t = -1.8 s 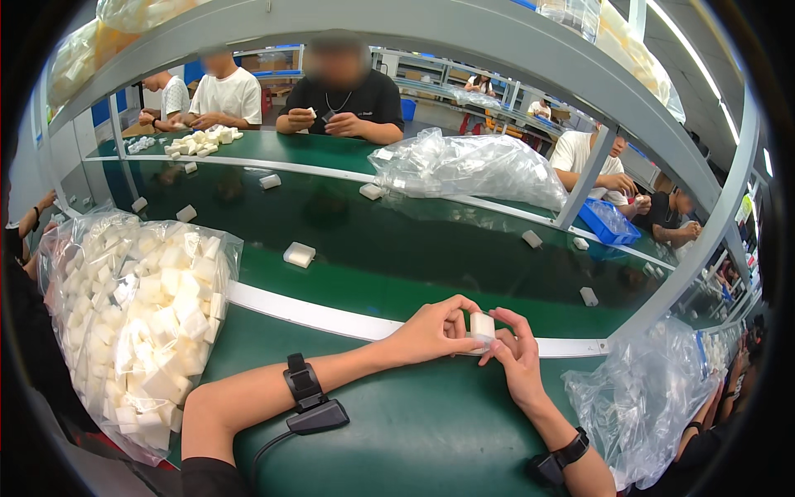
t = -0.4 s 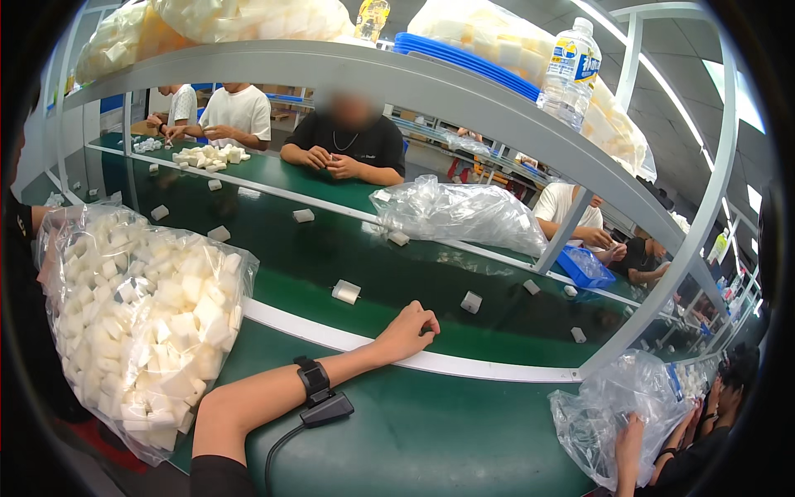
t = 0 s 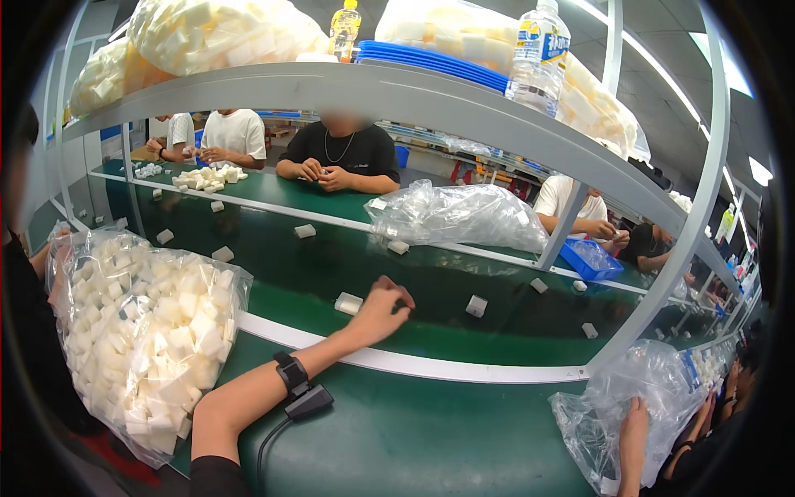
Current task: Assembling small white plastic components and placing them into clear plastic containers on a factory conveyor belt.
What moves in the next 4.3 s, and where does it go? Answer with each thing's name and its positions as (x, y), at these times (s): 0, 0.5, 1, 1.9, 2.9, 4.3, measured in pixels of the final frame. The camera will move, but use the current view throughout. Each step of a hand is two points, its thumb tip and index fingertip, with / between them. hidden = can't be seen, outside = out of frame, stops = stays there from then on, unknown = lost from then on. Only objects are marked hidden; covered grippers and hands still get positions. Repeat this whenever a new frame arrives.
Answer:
white plastic component: (222, 253) (265, 250) (303, 248) (466, 321) (481, 345) (478, 331)
clear plastic cover: hidden hidden (503, 458) (457, 339) stops
left hand: (405, 312)/(409, 304) (248, 265)/(242, 250) (298, 245)/(293, 241) (428, 331)/(430, 324) (431, 333)/(429, 330) (424, 329)/(423, 326)
right hand: (629, 419)/(635, 401) (616, 429)/(618, 415) (507, 459)/(504, 442) (462, 340)/(461, 329) stops

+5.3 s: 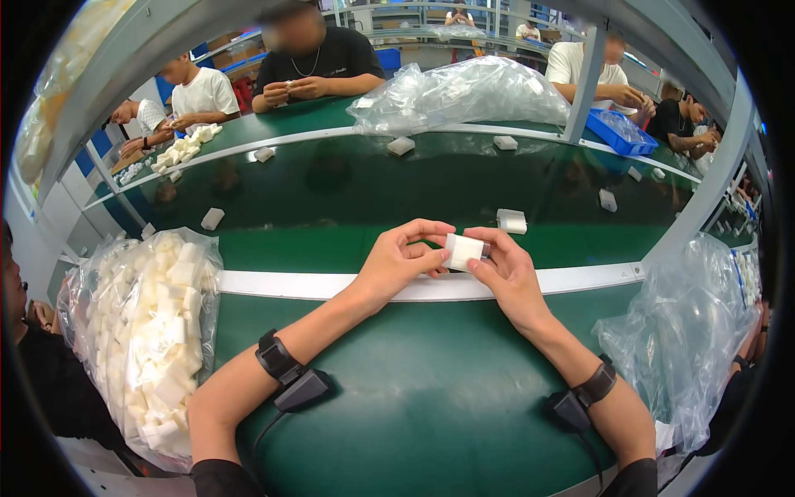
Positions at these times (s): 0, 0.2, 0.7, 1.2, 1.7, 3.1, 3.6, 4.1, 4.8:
clear plastic cover: (472, 253) (469, 257) (470, 264) (467, 256) (464, 245) (463, 262) (459, 262) (461, 254) (465, 256)
left hand: (448, 254)/(452, 231) (447, 252)/(450, 242) (447, 263)/(447, 257) (444, 255)/(445, 251) (439, 251)/(441, 220) (436, 263)/(442, 254) (457, 289)/(455, 256) (457, 274)/(455, 245) (466, 275)/(460, 248)
right hand: (468, 266)/(466, 235) (468, 264)/(462, 241) (470, 265)/(466, 247) (468, 260)/(465, 245) (464, 257)/(465, 231) (462, 261)/(462, 249) (466, 265)/(478, 241) (462, 281)/(461, 238) (467, 278)/(466, 242)

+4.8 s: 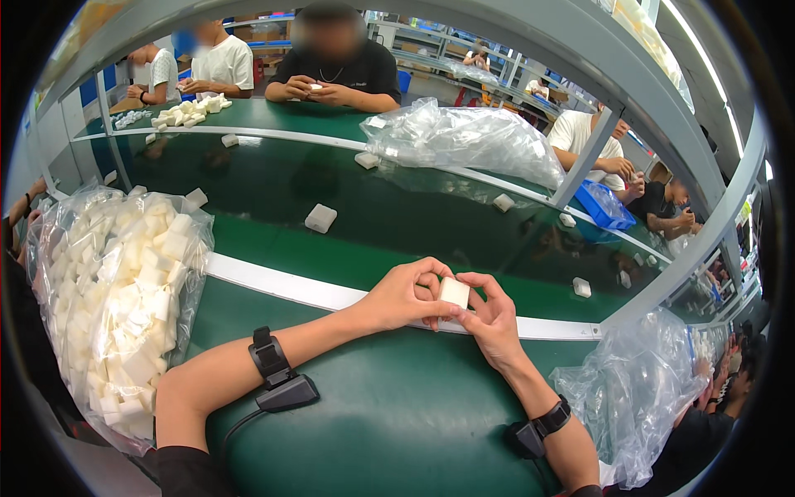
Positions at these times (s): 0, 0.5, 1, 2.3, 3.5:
white plastic component: (453, 296) (457, 284) (435, 287) (446, 288) (438, 288)
clear plastic cover: (455, 292) (460, 280) (436, 284) (448, 285) (440, 285)
left hand: (453, 309)/(450, 284) (449, 306)/(458, 262) (439, 310)/(446, 260) (438, 309)/(458, 266) (440, 313)/(445, 268)

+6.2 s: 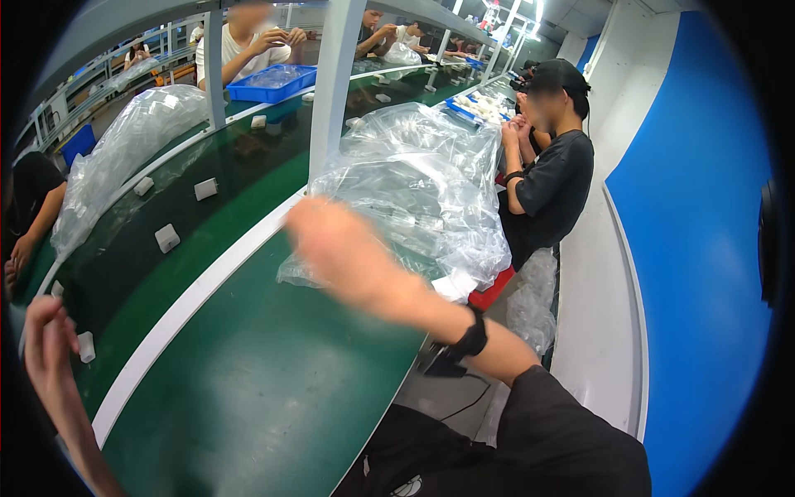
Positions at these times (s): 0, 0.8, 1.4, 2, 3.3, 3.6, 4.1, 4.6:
white plastic component: (86, 347) (93, 340) (105, 320) (111, 332) (116, 341) (114, 325) (122, 318) (124, 320)
clear plastic cover: hidden hidden (129, 302) (127, 313) (132, 322) (131, 310) stops
left hand: (42, 353)/(47, 352) (104, 345)/(89, 331) (104, 322)/(102, 302) (111, 327)/(111, 318) (112, 331)/(114, 327) (104, 329)/(105, 322) (119, 334)/(115, 321) (114, 333)/(109, 316)
right hand: (305, 246)/(292, 230) (300, 252)/(318, 220) (126, 306)/(115, 290) (125, 318)/(115, 308) (129, 328)/(120, 314) (128, 315)/(120, 302) (126, 326)/(117, 311) (130, 329)/(117, 304)

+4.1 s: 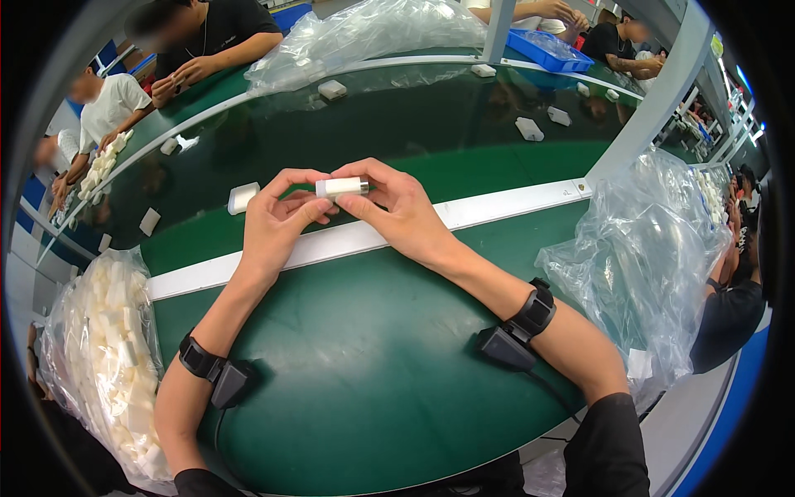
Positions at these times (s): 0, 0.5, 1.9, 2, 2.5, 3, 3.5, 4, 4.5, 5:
white plastic component: (339, 188) (338, 191) (334, 188) (335, 193) (337, 202) (339, 210) (332, 213) (338, 197) (321, 202) (326, 204)
clear plastic cover: (349, 186) (348, 189) (343, 188) (343, 193) (343, 201) (345, 209) (332, 209) (337, 192) (321, 198) (325, 201)
left hand: (326, 201)/(325, 185) (316, 196)/(318, 175) (325, 205)/(326, 193) (322, 204)/(323, 187) (324, 202)/(326, 189) (324, 207)/(328, 202) (332, 231)/(330, 187) (336, 221)/(331, 161) (337, 224)/(324, 172) (335, 227)/(318, 207)
right hand: (343, 200)/(337, 178) (347, 205)/(345, 171) (349, 199)/(350, 175) (348, 207)/(346, 182) (352, 200)/(347, 183) (351, 203)/(348, 193) (341, 224)/(341, 180) (349, 222)/(342, 169) (349, 225)/(336, 164) (346, 226)/(337, 176)

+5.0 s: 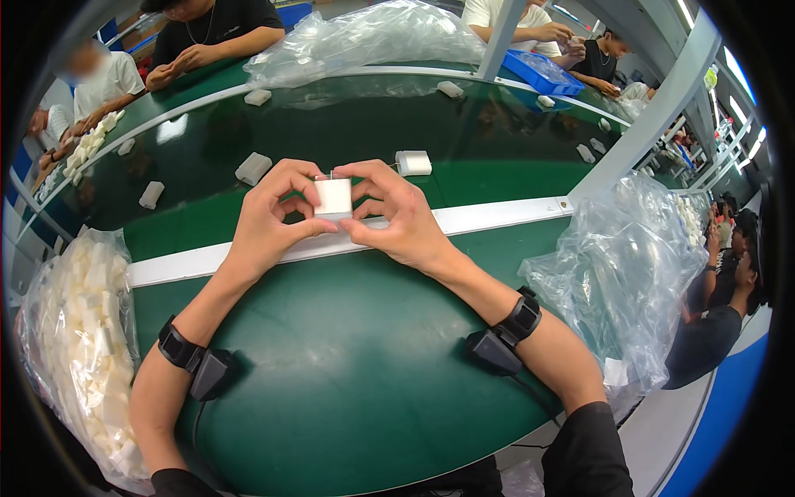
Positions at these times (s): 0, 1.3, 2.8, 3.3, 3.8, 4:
white plastic component: (333, 199) (464, 158) stops
clear plastic cover: (333, 195) (464, 158) stops
white plastic component: (253, 168) (294, 152) (356, 201) stops
clear plastic cover: hidden hidden (608, 279) outside hidden hidden
left hand: (330, 225)/(316, 204) (293, 171)/(281, 146) (338, 195)/(340, 183) (336, 194)/(340, 180) (331, 190)/(336, 174) (330, 193)/(335, 173)
right hand: (343, 225)/(338, 175) (341, 213)/(339, 180) (607, 278)/(616, 256) outside outside unknown

